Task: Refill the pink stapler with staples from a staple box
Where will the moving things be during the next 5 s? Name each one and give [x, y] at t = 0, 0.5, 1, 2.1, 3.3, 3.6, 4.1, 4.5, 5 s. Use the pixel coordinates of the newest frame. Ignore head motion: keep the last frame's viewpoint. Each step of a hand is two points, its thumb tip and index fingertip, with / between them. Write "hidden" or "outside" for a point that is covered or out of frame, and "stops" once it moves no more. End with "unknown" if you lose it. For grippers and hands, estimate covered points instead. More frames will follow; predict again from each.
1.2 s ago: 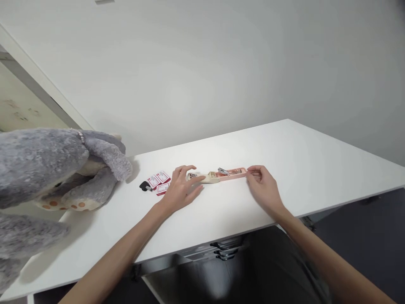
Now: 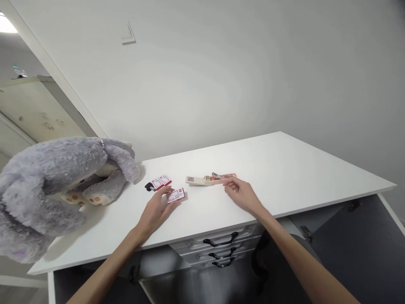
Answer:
red and white staple box: [176, 196] [201, 194] [207, 190] [210, 184] [208, 186] [208, 185] [214, 180] [216, 179] [211, 186]
strip of metal staples: hidden hidden hidden hidden hidden hidden [205, 192] [203, 200] [203, 200]
left hand: [175, 202]/[171, 190] [200, 200]/[199, 187] [208, 200]/[204, 184] [203, 192]/[206, 187] [201, 190]/[203, 186] [201, 186]/[199, 183] [204, 191]/[203, 186] [200, 203]/[206, 194] [202, 192]/[197, 201]
right hand: [227, 188]/[224, 188] [214, 196]/[211, 194] [214, 193]/[213, 193] [222, 187]/[217, 188] [220, 189]/[216, 191] [218, 191]/[217, 194] [222, 185]/[224, 187] [223, 182]/[227, 190] [218, 184]/[222, 193]

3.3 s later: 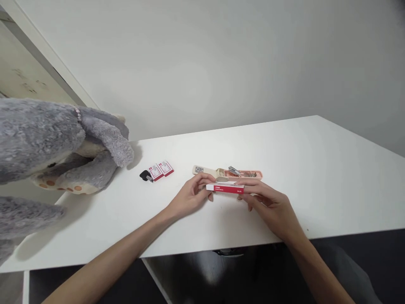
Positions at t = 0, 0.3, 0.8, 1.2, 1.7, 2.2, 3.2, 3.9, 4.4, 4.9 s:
red and white staple box: [226, 188] [226, 187] [237, 180] [240, 179] [230, 188] [228, 190] [173, 180] [165, 178] stops
strip of metal staples: hidden hidden [218, 192] [214, 201] [214, 201] [214, 201] [214, 201] [214, 201] [219, 198] [225, 194]
left hand: [213, 189]/[215, 184] [214, 184]/[211, 179] [218, 192]/[215, 182] [210, 206]/[219, 194] [215, 193]/[206, 203] [217, 197]/[209, 205] [167, 186]/[161, 198] [182, 202]/[186, 191] [216, 204]/[216, 201] [222, 198]/[225, 191]
right hand: [243, 194]/[236, 194] [241, 196]/[236, 199] [247, 188]/[246, 190] [248, 184]/[250, 192] [242, 188]/[243, 197] [240, 189]/[235, 200] [237, 196]/[230, 193] [237, 200]/[231, 197] [234, 199]/[230, 197] [233, 197]/[229, 195]

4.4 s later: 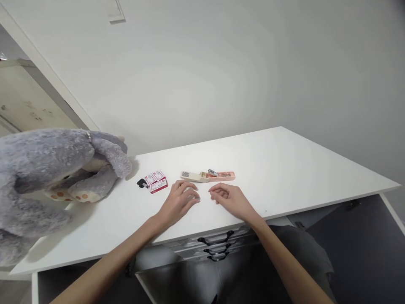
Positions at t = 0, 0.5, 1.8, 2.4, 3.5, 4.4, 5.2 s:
pink stapler: [208, 177] [208, 177] [208, 177] [208, 178] [218, 180] stops
strip of metal staples: [201, 195] [205, 192] [207, 193] [211, 189] [228, 171] [225, 174] [224, 176]
left hand: [198, 200]/[199, 199] [202, 194]/[204, 188] [206, 195]/[206, 191] [180, 169]/[182, 169] [193, 174]/[196, 175] stops
right hand: [211, 193]/[209, 194] [210, 193]/[209, 192] [207, 196]/[207, 194] [211, 189]/[211, 191] [229, 173]/[228, 172] [227, 175]/[226, 175] [228, 175]/[225, 175]

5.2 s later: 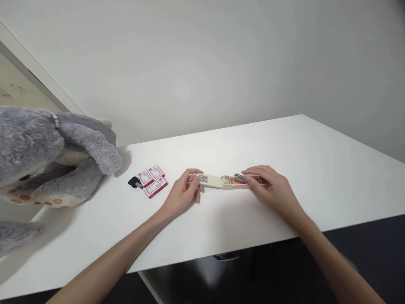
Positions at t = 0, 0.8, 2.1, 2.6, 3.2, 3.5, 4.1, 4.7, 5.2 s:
pink stapler: [228, 182] [225, 169] [207, 169] [216, 171] [231, 172] [229, 177] stops
red and white staple box: [156, 187] [156, 187] [156, 187] [147, 194] [191, 197] [222, 193] [238, 209] stops
red and white staple box: [156, 173] [156, 173] [156, 173] [156, 173] [156, 173] [156, 173] [153, 173] [178, 178] [219, 183]
red and white staple box: [146, 177] [146, 177] [146, 177] [146, 177] [146, 177] [146, 177] [144, 177] [174, 180] [207, 184]
left hand: [201, 175]/[204, 176] [196, 171]/[198, 171] [195, 171]/[198, 172] [181, 185]/[182, 177] [185, 219]/[184, 194] [214, 212]/[214, 190] [153, 192]/[147, 177] [178, 188]/[179, 174] [217, 197]/[215, 168]
right hand: [247, 177]/[242, 176] [255, 166]/[250, 164] [209, 169]/[204, 165] [215, 172]/[214, 162] [232, 176]/[230, 165] [238, 183]/[231, 165] [236, 182]/[232, 168] stops

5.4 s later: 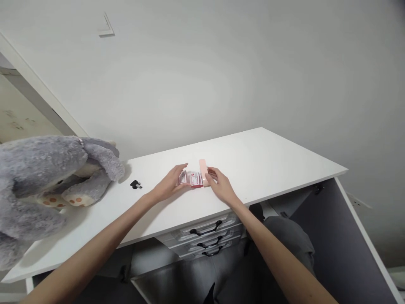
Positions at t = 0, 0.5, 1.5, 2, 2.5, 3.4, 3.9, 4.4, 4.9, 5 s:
red and white staple box: [194, 178] [198, 183] [198, 183] [198, 183] [198, 183] [198, 183] [197, 184] [200, 185] stops
red and white staple box: [184, 177] [197, 177] [197, 177] [197, 177] [197, 177] [197, 177] [197, 179] [198, 179] stops
black-headed keys: [135, 185] [135, 185] [138, 185] [162, 174] [190, 171] [196, 172] [196, 172] [196, 172] [197, 171] [198, 169]
left hand: [191, 185]/[190, 165] [193, 189]/[187, 168] [145, 187]/[140, 179] [164, 179]/[167, 171] [188, 175]/[186, 164] [173, 179]/[172, 171] [159, 180]/[158, 178] stops
right hand: [206, 174]/[206, 169] [206, 174]/[206, 169] [208, 174]/[207, 170] [208, 174]/[208, 170] [208, 174]/[207, 169] [202, 179]/[208, 165] [200, 189]/[201, 165] [169, 196]/[172, 182] [172, 189]/[181, 175] [174, 188]/[183, 174]

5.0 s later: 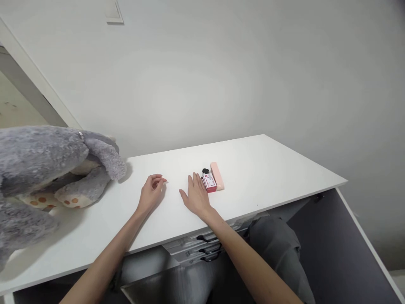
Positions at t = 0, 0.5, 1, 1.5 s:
pink stapler: [217, 176] [229, 172] [243, 165] [246, 164]
red and white staple box: [211, 189] [223, 184] [237, 176] [240, 175]
red and white staple box: [211, 187] [223, 182] [237, 173] [240, 172]
red and white staple box: [209, 181] [222, 177] [238, 170] [241, 168]
black-headed keys: [205, 171] [209, 167] [214, 165] [214, 165]
right hand: [181, 190]/[190, 176] [195, 185]/[202, 172] [214, 182]/[214, 170] [201, 183]/[198, 172]

